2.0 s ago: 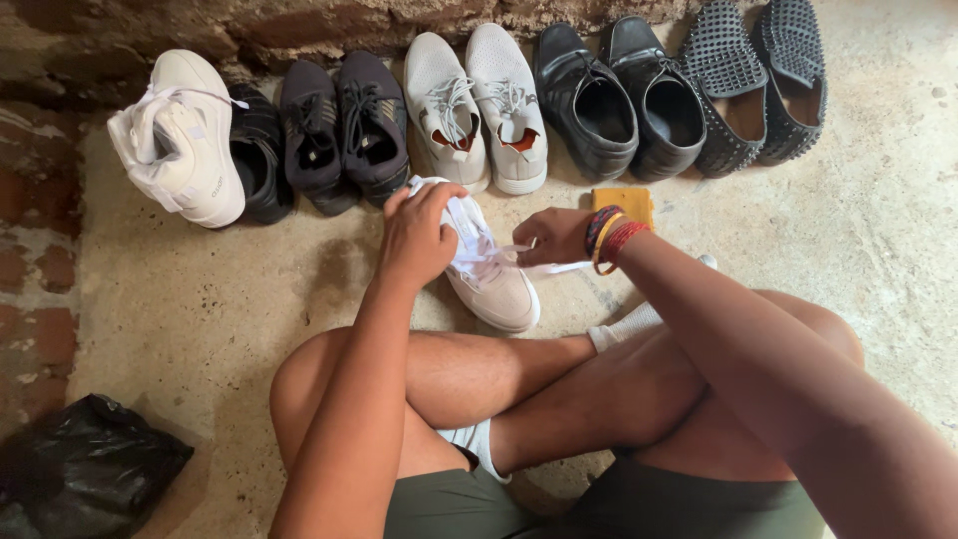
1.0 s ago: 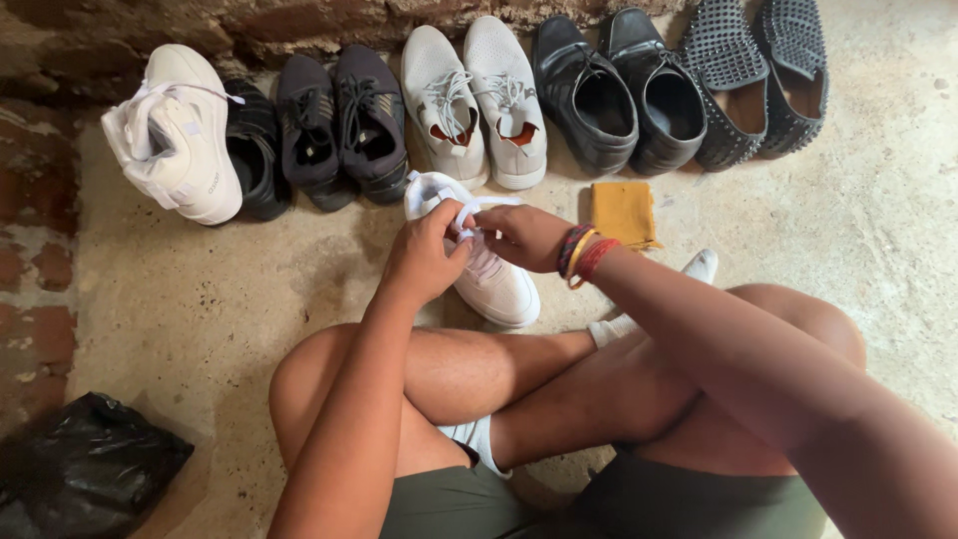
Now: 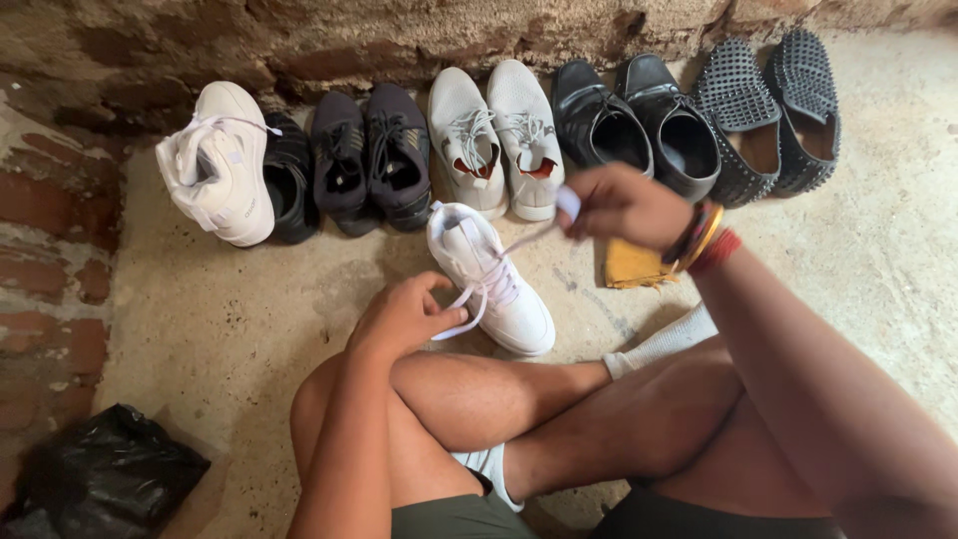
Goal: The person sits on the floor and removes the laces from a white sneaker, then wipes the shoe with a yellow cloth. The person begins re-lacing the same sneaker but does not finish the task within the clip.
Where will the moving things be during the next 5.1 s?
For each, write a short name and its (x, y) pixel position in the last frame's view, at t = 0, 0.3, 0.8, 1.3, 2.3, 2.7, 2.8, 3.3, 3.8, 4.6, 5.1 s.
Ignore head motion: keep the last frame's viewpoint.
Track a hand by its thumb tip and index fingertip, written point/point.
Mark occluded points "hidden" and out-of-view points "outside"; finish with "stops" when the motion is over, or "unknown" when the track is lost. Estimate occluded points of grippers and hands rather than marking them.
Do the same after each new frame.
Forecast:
white shoelace: (486, 279) (486, 305) (505, 276) (502, 271) (506, 275) (507, 276) (506, 275) (508, 276) (506, 274) (504, 276) (506, 261)
left hand: (456, 304)/(442, 276) (477, 262)/(466, 259) (496, 231)/(486, 252) (488, 237)/(490, 252) (488, 254)/(480, 247) (484, 245)/(478, 249) (483, 243)/(480, 248) (497, 249)/(501, 220) (495, 249)/(498, 222) (489, 245)/(495, 221) (481, 235)/(488, 222)
right hand: (580, 233)/(561, 230) (546, 331)/(501, 342) (521, 231)/(520, 233) (502, 245)/(512, 254) (514, 245)/(516, 258) (509, 249)/(513, 249) (508, 249)/(512, 249) (514, 241)/(518, 253) (507, 248)/(511, 246) (515, 245)/(523, 244) (530, 226)/(534, 228)

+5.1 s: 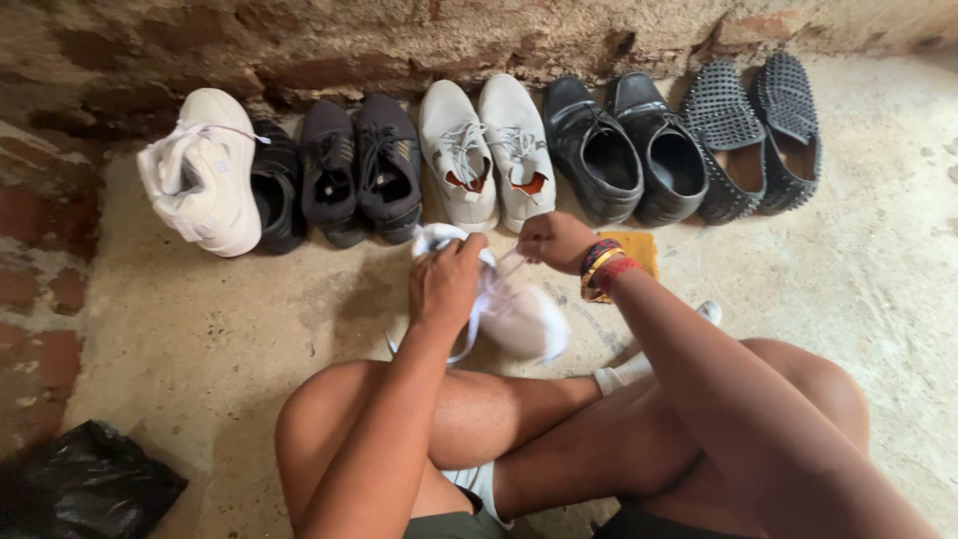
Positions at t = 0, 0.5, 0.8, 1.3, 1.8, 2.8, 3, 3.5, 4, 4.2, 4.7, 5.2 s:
white high-top sneaker: (494, 296) (500, 281) (500, 282) (501, 290) (505, 292) (502, 290) (501, 286) (501, 255) (502, 258) (500, 258) (500, 266) (508, 262)
white shoelace: (497, 281) (509, 288) (506, 286) (509, 288) (513, 284) (511, 279) (509, 275) (512, 262) (510, 264) (511, 261) (506, 277) (512, 260)
left hand: (472, 257)/(479, 243) (482, 260)/(483, 245) (480, 260)/(485, 242) (480, 260)/(481, 243) (485, 262)/(482, 247) (482, 259)/(478, 247) (482, 247)/(478, 234) (486, 234)/(485, 223) (486, 256)/(471, 252) (476, 263)/(476, 264) (485, 247)/(496, 266) (486, 247)/(497, 261)
right hand: (522, 247)/(525, 249) (513, 255)/(499, 227) (511, 253)/(495, 248) (503, 252)/(504, 252) (530, 235)/(529, 238) (523, 236)/(525, 237) (534, 234)/(535, 235) (524, 238)/(500, 225) (513, 240)/(516, 235) (511, 236)/(514, 232) (514, 245)/(517, 240) (554, 210)/(546, 191)

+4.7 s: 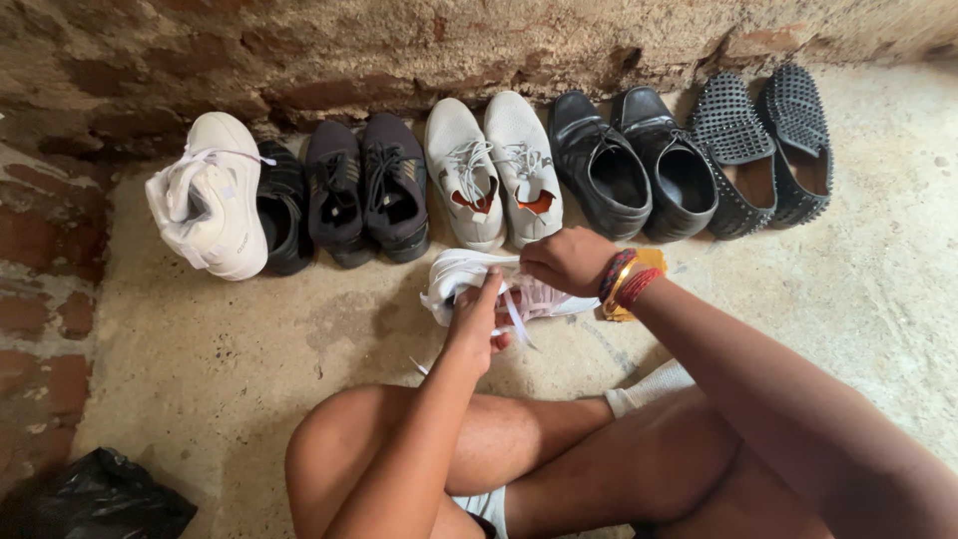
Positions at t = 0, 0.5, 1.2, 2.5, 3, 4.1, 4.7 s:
white high-top sneaker: (512, 289) (520, 285) (521, 285) (526, 308) stops
white shoelace: (519, 301) (525, 284) (560, 273) (543, 296) (546, 298) (528, 292) (531, 290)
left hand: (497, 270)/(508, 289) (498, 270)/(508, 283) (499, 270)/(506, 285) (512, 316)/(529, 298) (525, 299)/(526, 296) (510, 318)/(511, 311) (512, 322)/(510, 315)
right hand: (528, 268)/(530, 263) (567, 233)/(559, 213) (593, 206)/(592, 207) (566, 228)/(561, 217) (582, 328)/(580, 327) (541, 330)/(542, 319) (529, 334)/(536, 324)

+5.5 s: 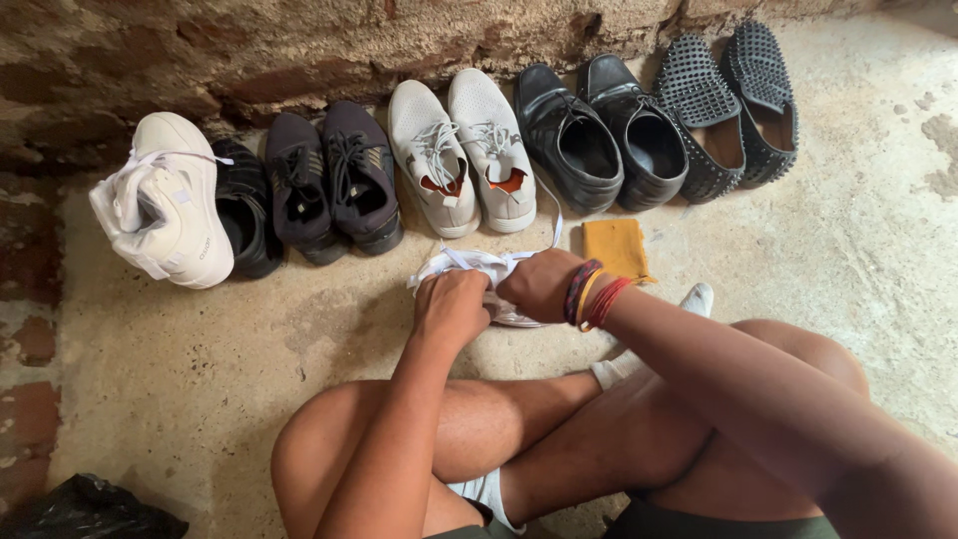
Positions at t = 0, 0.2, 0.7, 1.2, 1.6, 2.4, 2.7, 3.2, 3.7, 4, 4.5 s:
white high-top sneaker: (498, 287) (502, 288) (499, 287) (497, 284) (492, 268) (496, 270) (498, 271) (495, 274) (495, 271) (495, 272) (492, 278)
white shoelace: (506, 269) (518, 285) (507, 270) (507, 261) (519, 270) (523, 256) (516, 260) (508, 252) (511, 247) (442, 249) (483, 255)
left hand: (481, 307)/(482, 298) (489, 307)/(488, 292) (488, 306)/(485, 291) (490, 303)/(482, 291) (488, 287)/(479, 284) (491, 291)/(489, 280) (493, 294)/(489, 280) (491, 294)/(490, 287) (503, 297)/(495, 278) (499, 255)/(494, 246) (458, 254)/(442, 261)
right hand: (520, 304)/(520, 297) (548, 301)/(551, 286) (524, 315)/(525, 301) (500, 316)/(510, 293) (556, 292)/(570, 277) (592, 239)/(605, 229) (545, 225)/(543, 221) (498, 254)/(504, 247) (506, 212)/(497, 222) (488, 285)/(451, 260) (524, 283)/(507, 275)

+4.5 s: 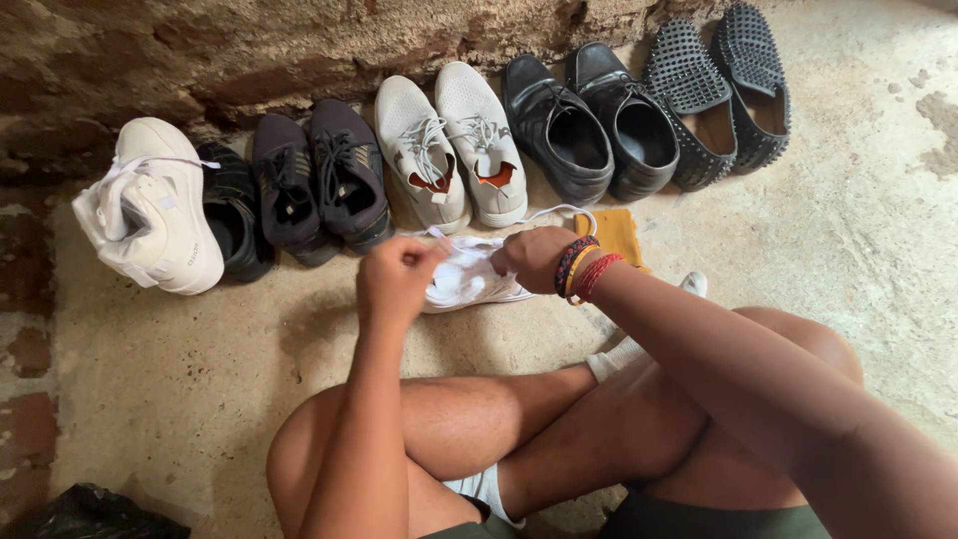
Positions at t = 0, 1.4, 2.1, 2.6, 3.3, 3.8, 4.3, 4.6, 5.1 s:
white shoelace: (476, 250) (514, 266) (518, 263) (503, 255) (507, 263) (508, 266) (529, 276) (516, 273) (543, 271)
left hand: (450, 250)/(435, 257) (497, 292)/(488, 278) stops
right hand: (519, 276)/(502, 270) (533, 279)/(529, 254) (551, 272)/(558, 257) (516, 291)/(524, 279) (521, 288)/(529, 278) (517, 303)/(523, 276) (547, 286)/(553, 259) (528, 295)/(537, 282) (580, 307)/(585, 298)

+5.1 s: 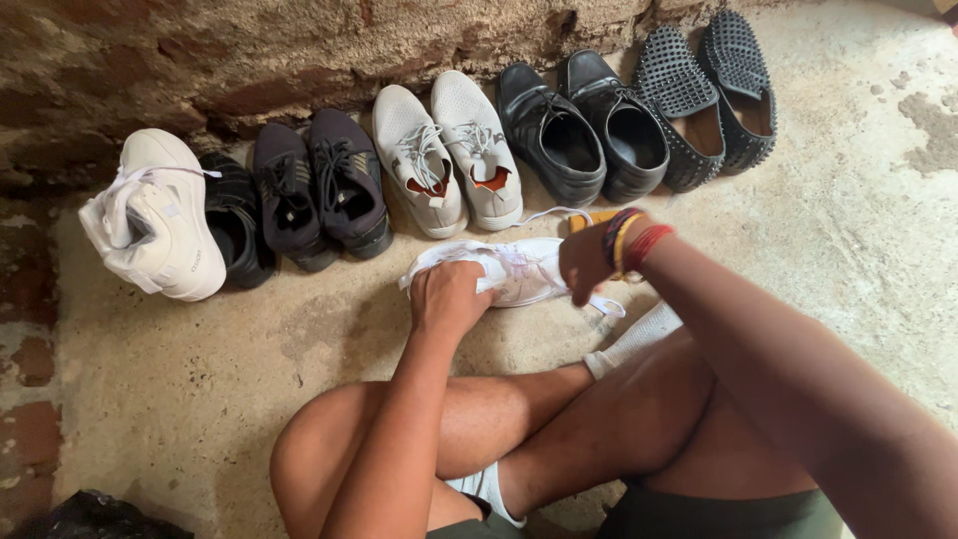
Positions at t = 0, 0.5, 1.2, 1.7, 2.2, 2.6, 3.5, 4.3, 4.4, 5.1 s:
white shoelace: (539, 273) (531, 292) (496, 283) (504, 295) (507, 298) (509, 296) (509, 292) (502, 296) (497, 295) (493, 291)
left hand: (495, 294)/(480, 286) (496, 295)/(482, 279) (503, 280)/(480, 272) (490, 283)/(488, 271) (492, 292)/(486, 283) (491, 291)/(484, 285) (484, 299)/(487, 286) (448, 286)/(458, 291) stops
right hand: (576, 307)/(581, 298) (537, 266)/(540, 254) (513, 363)/(509, 365) (507, 252)/(520, 247) (508, 247)/(517, 247) (512, 250)/(510, 233) (501, 250)/(501, 245) (498, 253)/(500, 252) (508, 245)/(511, 248) (503, 257)/(498, 254)

